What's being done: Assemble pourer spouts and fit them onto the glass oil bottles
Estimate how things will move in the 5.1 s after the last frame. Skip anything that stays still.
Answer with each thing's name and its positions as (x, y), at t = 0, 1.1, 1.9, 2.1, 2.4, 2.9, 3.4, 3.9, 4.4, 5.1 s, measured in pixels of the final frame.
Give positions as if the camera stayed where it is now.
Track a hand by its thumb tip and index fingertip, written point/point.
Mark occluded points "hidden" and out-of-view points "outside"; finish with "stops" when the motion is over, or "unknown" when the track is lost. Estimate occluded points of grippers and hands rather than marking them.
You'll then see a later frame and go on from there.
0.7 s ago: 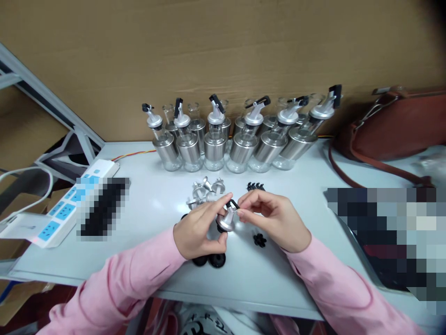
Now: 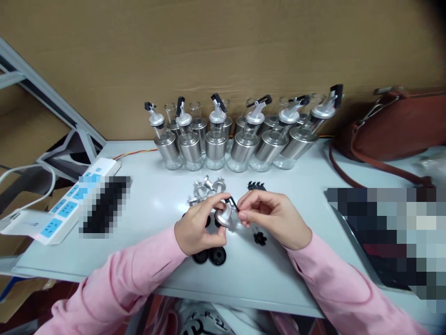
black spout lever: (233, 203) (239, 209) (237, 205) (237, 204) (236, 204) (236, 209) (238, 211) (240, 214) (234, 209) (232, 213)
left hand: (219, 225)/(231, 196) (216, 226)/(234, 203) (218, 226)/(238, 195) (218, 225)/(236, 195) (215, 225)/(235, 195) (214, 228)/(233, 197) (217, 230)/(239, 201) (218, 232)/(239, 207) (216, 230)/(235, 201) (221, 222)/(233, 203)
right hand: (236, 218)/(243, 212) (240, 224)/(229, 209) (237, 221)/(226, 212) (236, 220)/(226, 211) (235, 220)/(224, 211) (233, 223)/(228, 206) (238, 225)/(231, 209) (237, 230)/(234, 214) (230, 227)/(230, 214) (228, 231)/(223, 214)

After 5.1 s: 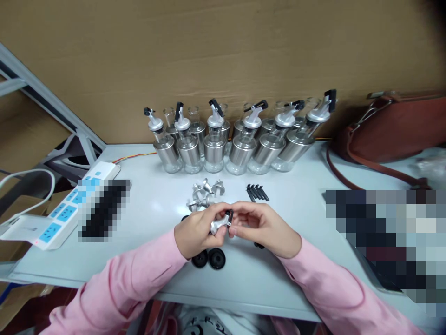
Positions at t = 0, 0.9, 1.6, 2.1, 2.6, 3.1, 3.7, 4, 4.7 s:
silver pourer spout with black stopper: (219, 225) (216, 227) (217, 234) (218, 233) (221, 231) (222, 228) (264, 194) (269, 196) (274, 195)
black spout lever: (230, 217) (230, 223) (231, 230) (231, 230) (234, 224) (235, 225) (271, 185) (269, 181) (281, 183)
left hand: (220, 226)/(231, 206) (221, 225)/(230, 211) (222, 232)/(237, 222) (224, 232)/(237, 219) (233, 238)/(238, 208) (232, 243)/(233, 205) (211, 214)/(220, 198) (150, 128)/(134, 110) unknown
right hand: (226, 235)/(221, 218) (229, 236)/(221, 223) (226, 242)/(227, 231) (225, 239)/(228, 230) (228, 234)/(229, 226) (235, 232)/(232, 223) (272, 177)/(258, 180) (271, 176)/(256, 183) (284, 173)/(266, 179)

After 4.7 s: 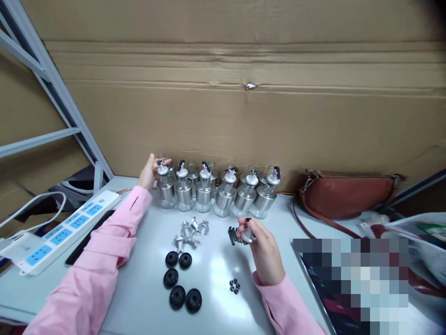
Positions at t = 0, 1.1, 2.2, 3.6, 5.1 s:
silver pourer spout with black stopper: (244, 235) (236, 228) (227, 213) (217, 224) (156, 183)
black spout lever: (249, 226) (239, 220) (232, 203) (218, 210) (151, 174)
glass oil bottle with steel sleeve: hidden (213, 257) (214, 272) (214, 279) (158, 205)
right hand: (249, 218)/(239, 222) (238, 225)/(234, 213) (233, 221)/(229, 205) (224, 246)/(224, 226) (255, 219)/(246, 210)

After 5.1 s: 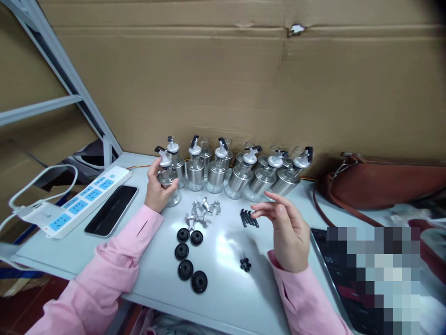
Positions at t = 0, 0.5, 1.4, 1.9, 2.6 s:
silver pourer spout with black stopper: (165, 160) (173, 147) stops
black spout lever: (160, 150) (169, 137) (174, 134) stops
glass oil bottle with steel sleeve: (169, 183) (177, 170) stops
glass oil bottle with steel sleeve and spout: (178, 167) (184, 157) stops
left hand: (179, 180)/(159, 159) (178, 180)/(167, 159) (180, 185)/(171, 167) (193, 196)/(198, 193) (187, 220)/(185, 218)
right hand: (279, 205)/(267, 194) (274, 204)/(263, 195) (264, 205)/(257, 196) (260, 205)/(254, 199) (259, 205)/(255, 199)

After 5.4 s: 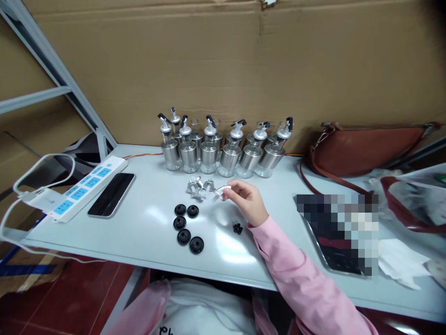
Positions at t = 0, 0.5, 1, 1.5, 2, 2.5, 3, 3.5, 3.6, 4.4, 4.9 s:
small black spout cap: hidden hidden hidden (235, 222) (227, 207) (228, 209) (225, 190) (226, 188) (226, 189) (228, 189) (229, 185)
right hand: (223, 190)/(224, 193) (223, 189)/(223, 193) (228, 185)/(224, 192) (230, 217)/(231, 219) (228, 213)/(228, 214) (228, 205)/(225, 210) (228, 189)/(221, 190) (227, 182)/(225, 188) (227, 182)/(224, 187) (228, 189)/(219, 191) (229, 180)/(220, 189)

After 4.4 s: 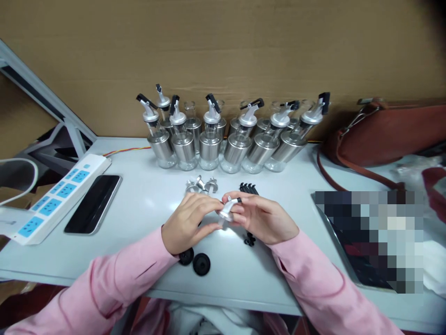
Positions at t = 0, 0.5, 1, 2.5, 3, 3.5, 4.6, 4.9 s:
silver pourer spout: (227, 211) (231, 208) (245, 201) (242, 201) (240, 203) (233, 198) (225, 202) (224, 208)
small black spout cap: (239, 200) (241, 195) (250, 186) (246, 189) (246, 189) (248, 190) (241, 194) (237, 199)
black ribbed stopper: (195, 221) (195, 221) (195, 221) (215, 205) (221, 211) (223, 214) (217, 208) (216, 216)
left hand: (224, 226)/(225, 208) (203, 222)/(211, 194) (192, 225)/(214, 196) (213, 214)/(215, 211) (214, 218)/(219, 212) (215, 219)/(219, 217) (207, 211)/(211, 206) (210, 221)/(223, 201)
right hand: (239, 200)/(226, 201) (241, 188)/(228, 199) (250, 180)/(248, 198) (245, 184)/(237, 193) (246, 184)/(238, 194) (249, 183)/(237, 188) (241, 189)/(231, 192) (238, 197)/(228, 196)

